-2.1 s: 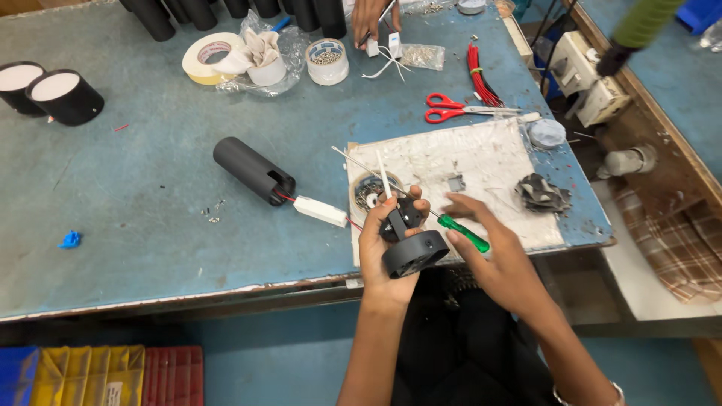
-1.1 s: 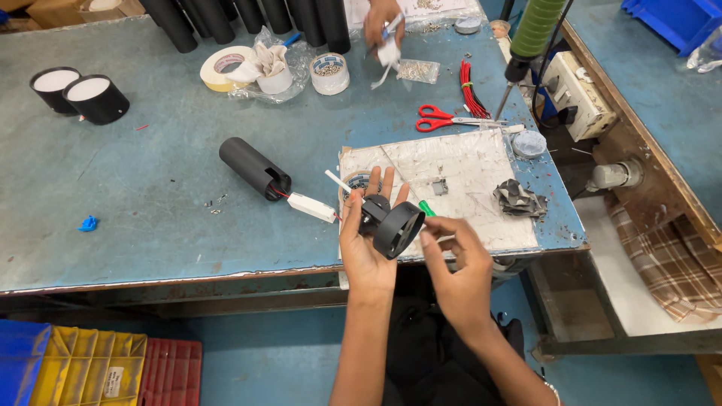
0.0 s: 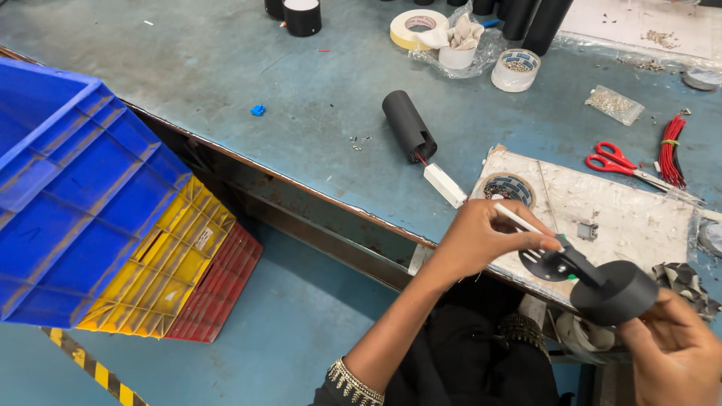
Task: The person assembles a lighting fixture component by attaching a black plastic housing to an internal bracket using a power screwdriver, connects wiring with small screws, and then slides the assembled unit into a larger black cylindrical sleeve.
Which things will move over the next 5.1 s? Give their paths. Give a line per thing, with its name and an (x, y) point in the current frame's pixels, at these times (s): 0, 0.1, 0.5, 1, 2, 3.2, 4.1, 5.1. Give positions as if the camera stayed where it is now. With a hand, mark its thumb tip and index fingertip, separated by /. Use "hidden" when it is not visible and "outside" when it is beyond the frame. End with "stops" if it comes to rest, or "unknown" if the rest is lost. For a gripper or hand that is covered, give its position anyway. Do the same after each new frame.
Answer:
black round housing with hinged bracket: (604, 286) (603, 287) (593, 299) (568, 271) (523, 258) (522, 249) stops
left hand: (548, 242)/(544, 236) (554, 252)/(541, 248) (538, 238)/(502, 180) (574, 321)/(589, 277) (521, 285)/(511, 264) (515, 268)/(509, 255) (529, 268)/(520, 257) (529, 267)/(518, 255)
right hand: (621, 313)/(625, 290) (619, 314)/(624, 291) (610, 327)/(614, 299) (562, 300)/(569, 287) (526, 286)/(529, 274) (518, 308)/(522, 260) (526, 289)/(525, 263) (526, 286)/(524, 260)

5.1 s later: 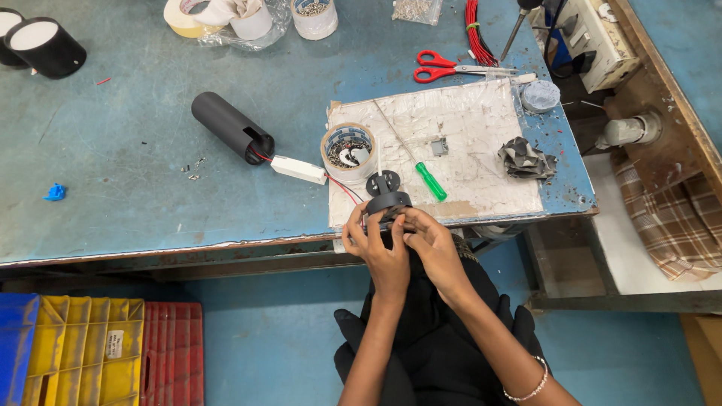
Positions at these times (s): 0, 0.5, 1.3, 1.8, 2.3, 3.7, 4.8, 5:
left hand: (399, 218)/(386, 212) (392, 220)/(389, 212) (394, 218)/(378, 210) (397, 216)/(380, 208) (402, 215)/(387, 205) (402, 214)/(391, 203) (398, 211)/(388, 196) (401, 213)/(387, 203)
right hand: (406, 236)/(397, 211) (409, 240)/(400, 208) (414, 221)/(394, 210) (417, 213)/(400, 204) (411, 213)/(398, 205) (411, 204)/(409, 199) (419, 219)/(418, 209) (421, 222)/(420, 206)

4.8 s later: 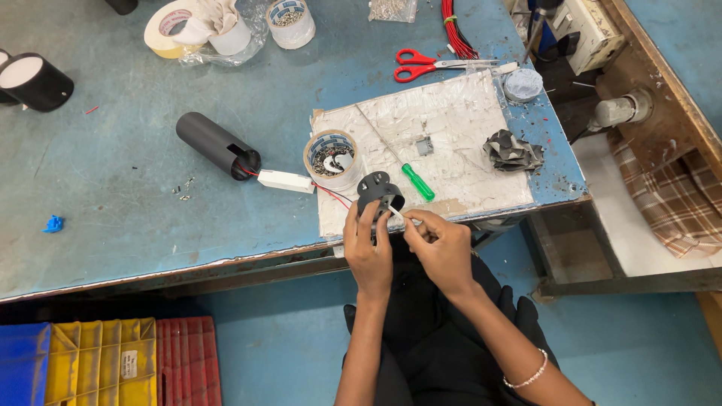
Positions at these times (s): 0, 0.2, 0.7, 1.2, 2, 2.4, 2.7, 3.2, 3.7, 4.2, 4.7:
black round housing with hinged bracket: (381, 198) (384, 201) (392, 206) (398, 208) (405, 211) (399, 210) (436, 204) (464, 211) (484, 211) (493, 214) (494, 218)
white driver module with red and black wires: (285, 182) (285, 182) (285, 182) (285, 182) (285, 182) (285, 182) (289, 184) (313, 199) (319, 198) (316, 204) (309, 208)
black slotted cylindrical sleeve: (218, 145) (218, 145) (218, 145) (218, 145) (218, 145) (218, 145) (218, 145) (247, 160) (244, 162) (245, 163) (233, 174)
left hand: (385, 216)/(373, 203) (389, 217)/(372, 210) (390, 221)/(377, 200) (392, 221)/(382, 204) (403, 228)/(387, 199) (327, 249)/(349, 206) (337, 220)/(348, 204) (368, 211)/(377, 199) (406, 211)/(415, 201) (406, 206)/(411, 201) (400, 203)/(401, 202)
right hand: (405, 222)/(404, 213) (408, 226)/(406, 209) (407, 221)/(408, 214) (416, 226)/(415, 222) (419, 226)/(436, 198) (386, 229)/(407, 182) (420, 227)/(440, 182) (471, 223)/(456, 186) (492, 225)/(480, 185) (497, 234)/(488, 188) (500, 237)/(489, 189)

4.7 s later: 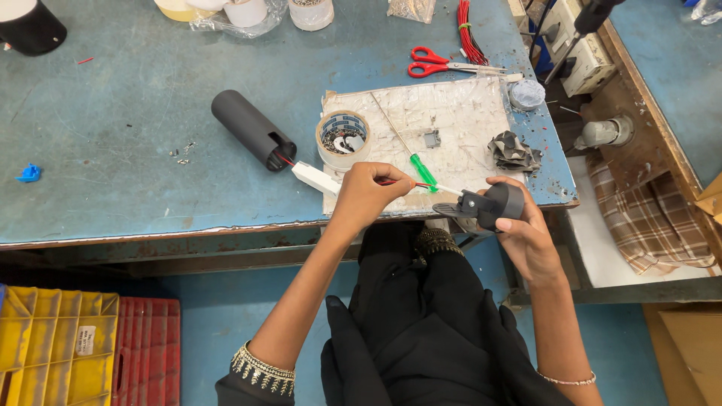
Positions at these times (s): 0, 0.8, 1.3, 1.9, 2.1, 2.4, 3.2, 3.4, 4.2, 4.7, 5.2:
black round housing with hinged bracket: (496, 206) (493, 209) (491, 211) (470, 198) (462, 201) (433, 195) (447, 190) (443, 189) (434, 181) (433, 178) (435, 151)
white driver module with red and black wires: (317, 179) (318, 179) (319, 178) (314, 179) (299, 175) (323, 181) (329, 176) (327, 173) (311, 180) (312, 179) (318, 177)
left hand: (410, 183)/(409, 184) (412, 187)/(410, 186) (413, 189)/(411, 189) (391, 197)/(395, 176) (354, 197)/(355, 176) (333, 193)/(337, 172) (341, 182)/(340, 166) (346, 184)/(351, 169) (365, 191)/(371, 188) (369, 191)/(368, 190) (380, 188)/(379, 188)
right hand: (501, 223)/(493, 181) (504, 225)/(485, 184) (503, 227)/(481, 187) (474, 204)/(461, 181) (460, 206)/(453, 179) (426, 211)/(428, 178) (440, 202)/(445, 166) (430, 217)/(448, 166) (426, 198)/(430, 164) (428, 193)/(433, 160) (437, 138)/(437, 136)

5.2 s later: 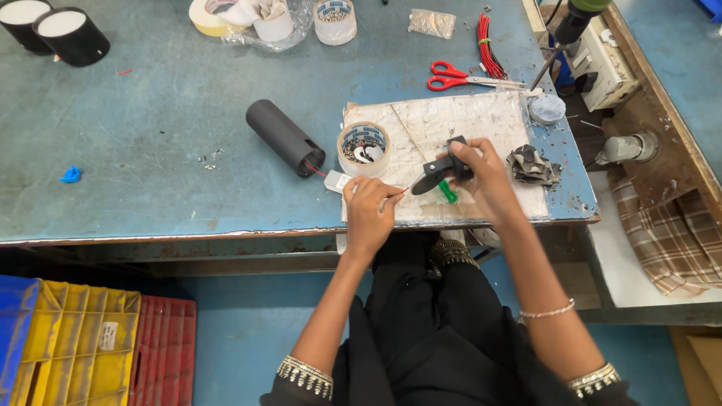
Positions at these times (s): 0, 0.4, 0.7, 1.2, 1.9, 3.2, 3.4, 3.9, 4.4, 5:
black round housing with hinged bracket: (455, 161) (466, 143) (438, 127) (416, 124) (426, 108) (463, 145) (458, 143) (455, 130) (455, 143) (474, 156)
white driver module with red and black wires: (341, 184) (360, 186) (358, 187) (355, 183) (366, 184) (371, 194) (370, 194) (369, 189) (371, 193) (369, 201)
black slotted cylindrical sleeve: (285, 138) (288, 151) (296, 168) stops
left hand: (399, 196)/(399, 196) (416, 190)/(416, 189) (417, 187)/(417, 183) (411, 183)/(409, 179) (365, 196)/(365, 174) (423, 180)/(422, 174) (418, 179)/(419, 173) (422, 178)/(421, 171) (432, 177)/(429, 175) (431, 184)/(429, 182)
right hand: (457, 148)/(457, 146) (479, 143)/(476, 119) (444, 110)/(436, 115) (411, 146)/(434, 132) (415, 135)/(430, 125) (443, 169)/(446, 153) (438, 166)/(443, 149) (435, 157)/(442, 142) (441, 160)/(451, 170) (449, 173)/(473, 185)

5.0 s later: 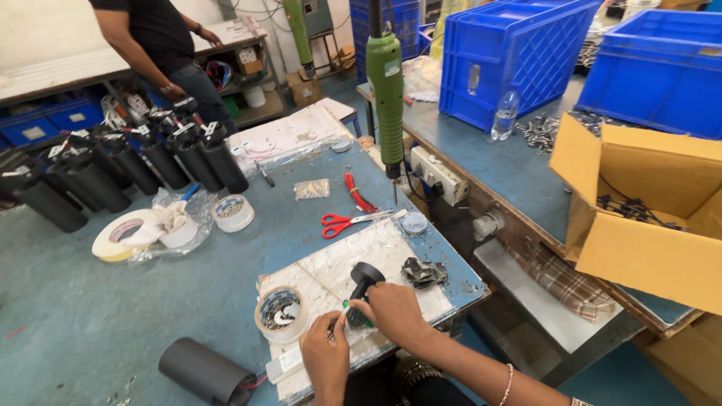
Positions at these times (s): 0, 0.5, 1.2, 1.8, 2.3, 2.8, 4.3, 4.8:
black round housing with hinged bracket: (365, 281) (370, 283) (360, 316) (354, 312) (352, 316) (350, 318) (347, 287) (352, 288)
white driver module with red and black wires: (288, 363) (286, 363) (276, 368) (270, 367) (272, 370) (272, 377) (279, 367) (280, 367)
left hand: (342, 319)/(340, 317) (344, 320)/(341, 318) (319, 347)/(318, 329) (320, 330)/(320, 327) (323, 333)/(324, 332) (324, 336)/(324, 335) (338, 329)/(340, 333) (342, 335)/(344, 336)
right hand: (351, 304)/(376, 305) (354, 320)/(351, 315) (356, 320)/(355, 315) (347, 316)/(345, 313) (345, 320)/(346, 314) (347, 306)/(340, 307) (345, 289)/(342, 265) (352, 291)/(354, 273)

